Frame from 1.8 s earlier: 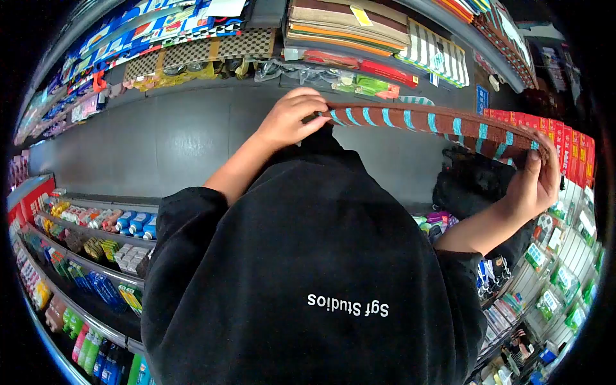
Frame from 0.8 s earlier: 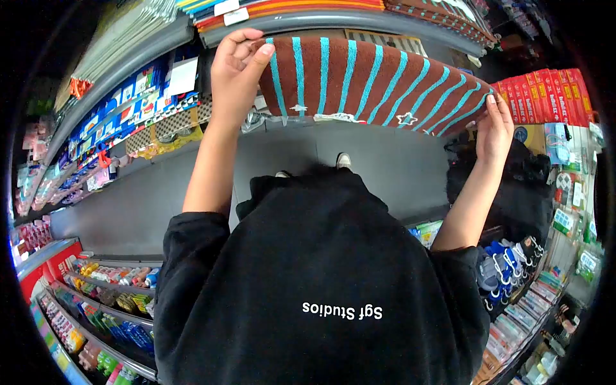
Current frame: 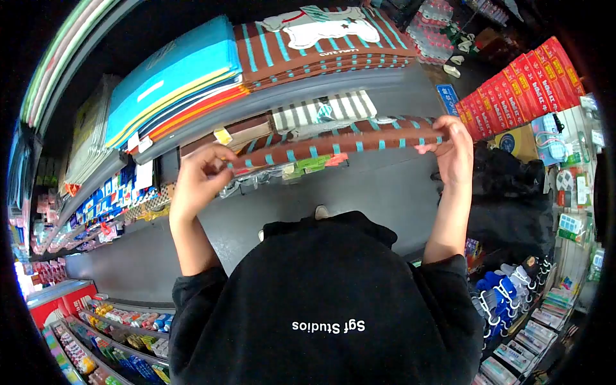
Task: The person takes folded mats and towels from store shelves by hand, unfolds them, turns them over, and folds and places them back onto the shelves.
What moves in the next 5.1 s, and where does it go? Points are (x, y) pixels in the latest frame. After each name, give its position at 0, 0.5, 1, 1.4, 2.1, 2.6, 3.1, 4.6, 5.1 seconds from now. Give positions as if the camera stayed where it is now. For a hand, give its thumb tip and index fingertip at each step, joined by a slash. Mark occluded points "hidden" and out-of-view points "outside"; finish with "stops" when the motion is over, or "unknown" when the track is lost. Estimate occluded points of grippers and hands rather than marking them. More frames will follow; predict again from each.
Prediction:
brown towel with turquoise stripes: (337, 142) (357, 165) (321, 8) (319, 29) (318, 28) (308, 27) stops
left hand: (228, 171)/(230, 159) (249, 181)/(249, 169) (239, 52)/(239, 40) (249, 74)/(252, 66) (250, 78)/(251, 69) (114, 209)/(102, 204) unknown
right hand: (450, 125)/(437, 122) (453, 118)/(450, 116) (427, 23)/(425, 20) (410, 35)/(405, 35) (412, 44)/(410, 43) (476, 48)/(476, 38) unknown

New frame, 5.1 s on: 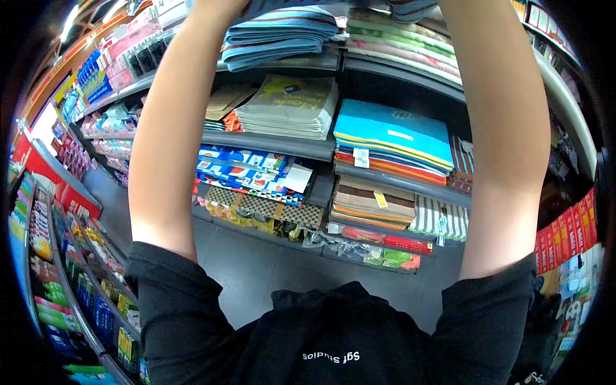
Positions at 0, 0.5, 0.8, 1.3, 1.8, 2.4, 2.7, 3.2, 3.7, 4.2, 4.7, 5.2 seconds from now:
light blue towel with brown stripes: (333, 70) (378, 189) (375, 244) (396, 271) (417, 287) (434, 295) (433, 297) (446, 273) (447, 282) (449, 274) (451, 270) (453, 276)

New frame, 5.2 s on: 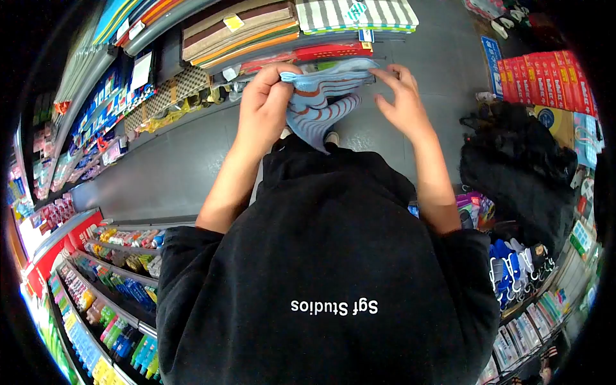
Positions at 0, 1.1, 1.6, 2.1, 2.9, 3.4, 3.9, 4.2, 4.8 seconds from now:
light blue towel with brown stripes: (322, 98) (308, 87) (321, 117) (284, 100) (269, 121) (311, 124) (311, 139) (311, 137) (318, 139)
left hand: (289, 82)/(304, 77) (212, 73)/(223, 63) (292, 100)/(289, 87) (219, 79)/(224, 68) (238, 88)/(251, 74) (304, 110)/(297, 95) (319, 120)/(319, 105) (311, 118)/(317, 107) (316, 115)/(324, 109)
right hand: (378, 95)/(374, 74) (387, 82)/(388, 72) (359, 69)/(355, 63) (361, 104)/(353, 114) (372, 102)/(369, 102) (318, 113)/(318, 94) (328, 121)/(335, 110) (325, 120)/(332, 110) (328, 119)/(336, 114)

